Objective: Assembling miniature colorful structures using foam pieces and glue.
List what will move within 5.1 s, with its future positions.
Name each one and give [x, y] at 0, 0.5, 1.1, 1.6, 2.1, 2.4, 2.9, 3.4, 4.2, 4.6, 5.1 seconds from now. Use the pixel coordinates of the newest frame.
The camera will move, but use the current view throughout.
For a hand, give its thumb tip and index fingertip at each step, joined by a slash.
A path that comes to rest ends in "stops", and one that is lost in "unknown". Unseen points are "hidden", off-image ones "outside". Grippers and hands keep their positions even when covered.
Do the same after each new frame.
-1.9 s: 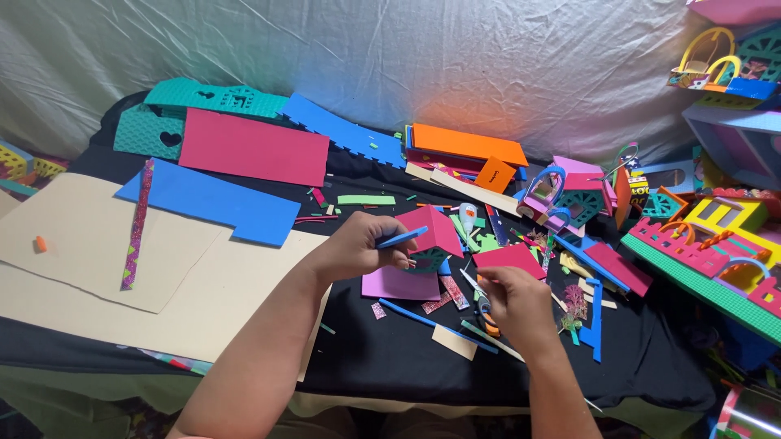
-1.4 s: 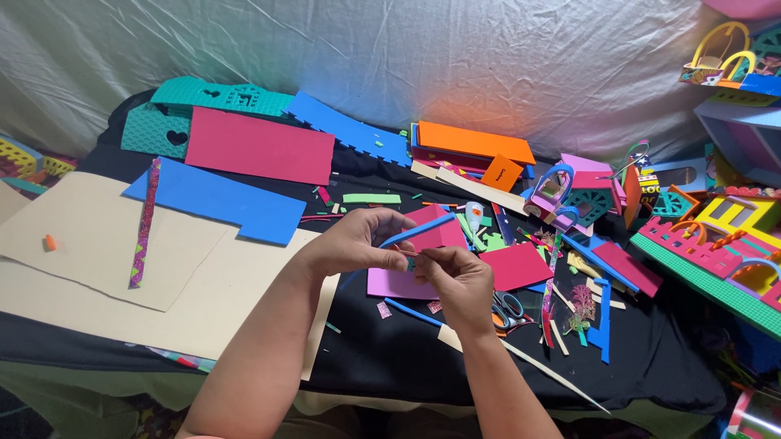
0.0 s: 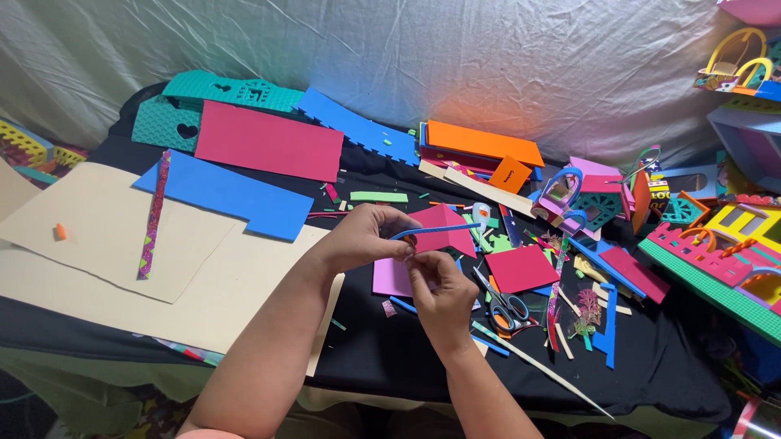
blue textured foam strip with orange piece: [412, 233] [413, 229] [394, 244] [352, 203] [360, 199] [375, 209] [402, 257] [424, 277] [432, 278] [437, 281] [433, 273]
tiny green foam bucket: hidden hidden hidden [345, 250] [346, 248] [374, 269] [426, 308] stops
short thin wooden stick: hidden hidden [406, 251] [370, 224] [379, 214] [387, 230] [406, 284] [435, 302] hidden hidden hidden
left hand: [414, 253]/[423, 230] [421, 252]/[425, 230] [407, 273]/[426, 231] [359, 217]/[363, 218] [370, 206]/[374, 208] [376, 225]/[379, 226] [396, 280]/[408, 277] [414, 297]/[421, 298] [419, 293]/[427, 290] [420, 287]/[433, 284] [430, 287]/[428, 286]
right hand: [413, 262]/[414, 259] [404, 263]/[415, 260] [408, 258]/[408, 262] [378, 231]/[386, 215] [348, 250]/[349, 240] [411, 291]/[407, 284] [445, 306]/[441, 302] [454, 306]/[447, 304] [422, 302]/[430, 289] [423, 297]/[421, 288] [426, 294]/[427, 286]

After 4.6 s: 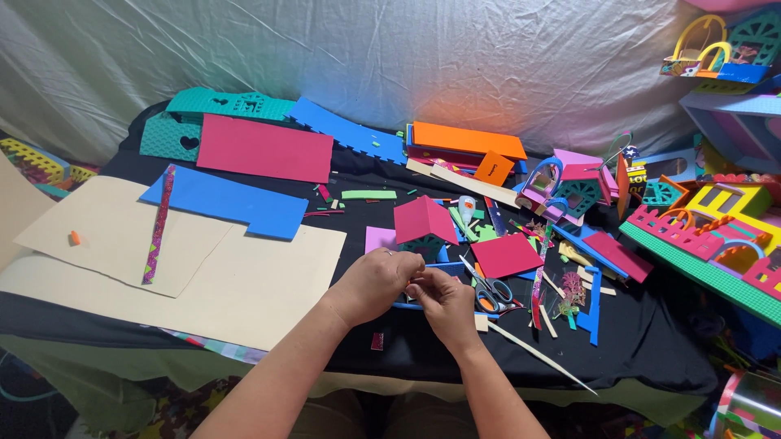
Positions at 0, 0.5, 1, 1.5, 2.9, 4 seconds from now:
left hand: [406, 274]/[417, 270] [413, 271]/[410, 270] [409, 284]/[401, 268] [420, 274]/[417, 266] [408, 283]/[411, 280] [407, 284]/[412, 281]
right hand: [408, 282]/[407, 275] [412, 279]/[412, 273] [424, 277]/[427, 269] [424, 276]/[427, 267] [423, 281]/[419, 276] [424, 285]/[423, 277]

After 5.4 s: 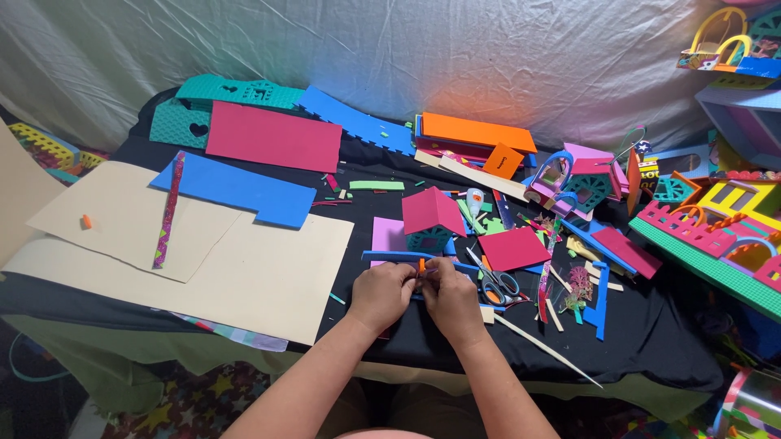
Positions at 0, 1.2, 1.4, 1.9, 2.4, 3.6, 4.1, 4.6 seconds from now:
small white glue bottle: [475, 201] [475, 201] [475, 201] [475, 201] [475, 201] [476, 199] [489, 243] [453, 269]
right hand: [427, 285]/[425, 265] [447, 289]/[448, 285] [444, 288]/[443, 285] [503, 291]/[508, 286] [491, 292]/[494, 281] [463, 196]/[484, 192] [494, 236]/[499, 220] [442, 272]/[460, 252]

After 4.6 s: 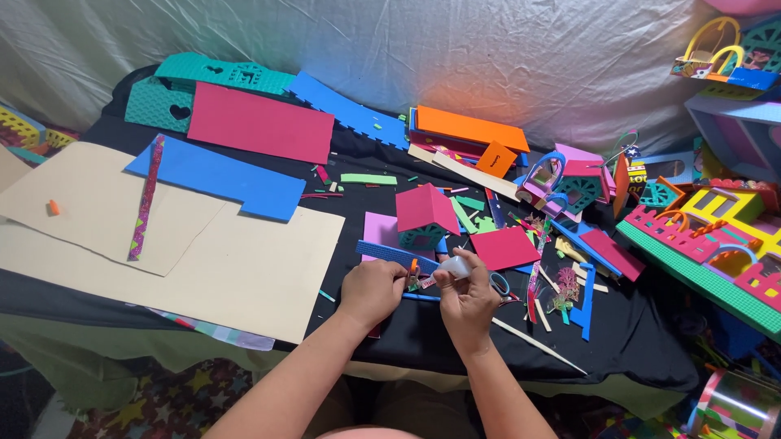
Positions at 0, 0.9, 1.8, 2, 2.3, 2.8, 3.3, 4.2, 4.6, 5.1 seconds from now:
blue textured foam strip with orange piece: [412, 260] [411, 258] [408, 253] [409, 252] [410, 252] [413, 254] [416, 254] [428, 260] [434, 263] [428, 257]
small white glue bottle: [453, 270] [452, 272] [439, 275] [440, 275] [440, 277] [440, 278] [448, 279] [461, 279] [460, 288] [449, 297]
left hand: [402, 279]/[405, 277] [403, 278]/[405, 273] [405, 275]/[408, 273] [406, 272]/[409, 273] [408, 273]/[410, 273] [409, 274]/[410, 276] [411, 277]/[416, 279] [421, 278]/[419, 286] [422, 281]/[424, 287] [415, 276]/[424, 276]
right hand: [436, 270]/[455, 251] [440, 270]/[460, 252] [430, 274]/[449, 256] [430, 275]/[449, 257] [428, 276]/[447, 260] [427, 276]/[446, 262] [439, 277]/[457, 265] [450, 279]/[466, 267] [458, 287]/[463, 280] [461, 305]/[454, 302]

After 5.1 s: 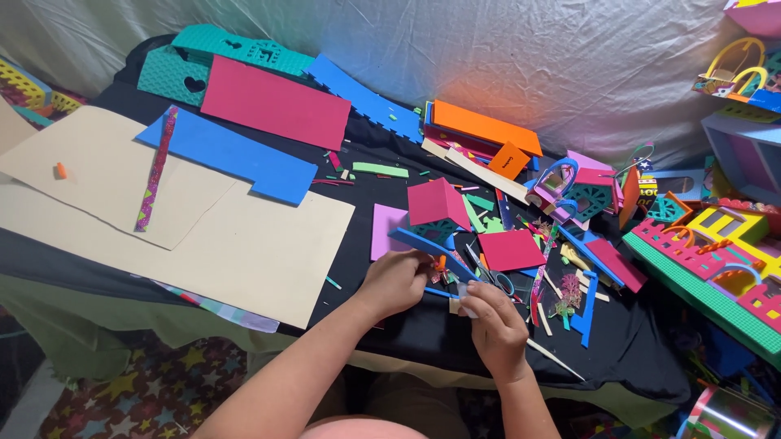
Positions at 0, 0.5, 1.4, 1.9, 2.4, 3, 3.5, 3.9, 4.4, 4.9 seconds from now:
blue textured foam strip with orange piece: [437, 252] [356, 234] [353, 240] stops
small white glue bottle: [465, 294] [503, 281] [503, 279] [473, 281] [464, 284] [463, 289] [464, 289] [466, 285] [531, 282] [534, 274]
tiny green foam bucket: [440, 279] [440, 279] [473, 276] [455, 282] [454, 279] [450, 278] [448, 279] [450, 279] [443, 261] [358, 218]
left hand: [424, 270]/[432, 272] [360, 251]/[356, 257] [443, 269]/[435, 269] [423, 273]/[421, 282] [429, 272]/[425, 281] [430, 270]/[423, 280] [429, 271]/[425, 279] [429, 272]/[423, 280] [418, 258]/[422, 251] [333, 224]/[330, 203]
right hand: [468, 303]/[462, 299] [502, 280]/[512, 268] [497, 279]/[519, 263] [470, 282]/[476, 261] [456, 285]/[457, 270] [453, 292]/[455, 276] [454, 291]/[457, 276] [459, 286]/[461, 272] [531, 271]/[540, 273] [517, 280]/[535, 268]

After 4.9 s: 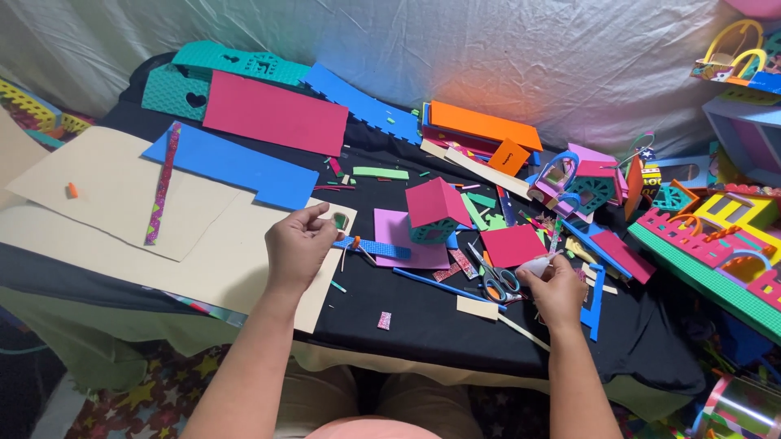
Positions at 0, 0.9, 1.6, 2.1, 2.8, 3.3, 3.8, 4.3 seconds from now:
blue textured foam strip with orange piece: [355, 244] [350, 238] [356, 212] [361, 211] [404, 213] [434, 229] [428, 229] [426, 233]
tiny green foam bucket: [339, 221] [350, 247] [334, 240] [339, 239] [382, 246] [407, 256] [412, 262] [413, 265]
left hand: [331, 228]/[328, 207] [341, 251]/[341, 238] [326, 247]/[323, 238] [332, 248]/[329, 233] [392, 258]/[380, 240] [421, 269]/[414, 250] stops
right hand: [519, 274]/[536, 261] [367, 246]/[368, 245] [354, 227]/[360, 229] [356, 227]/[369, 227] [395, 235]/[403, 233] [426, 247]/[431, 249] [428, 252]/[433, 252] [426, 249]/[428, 255]

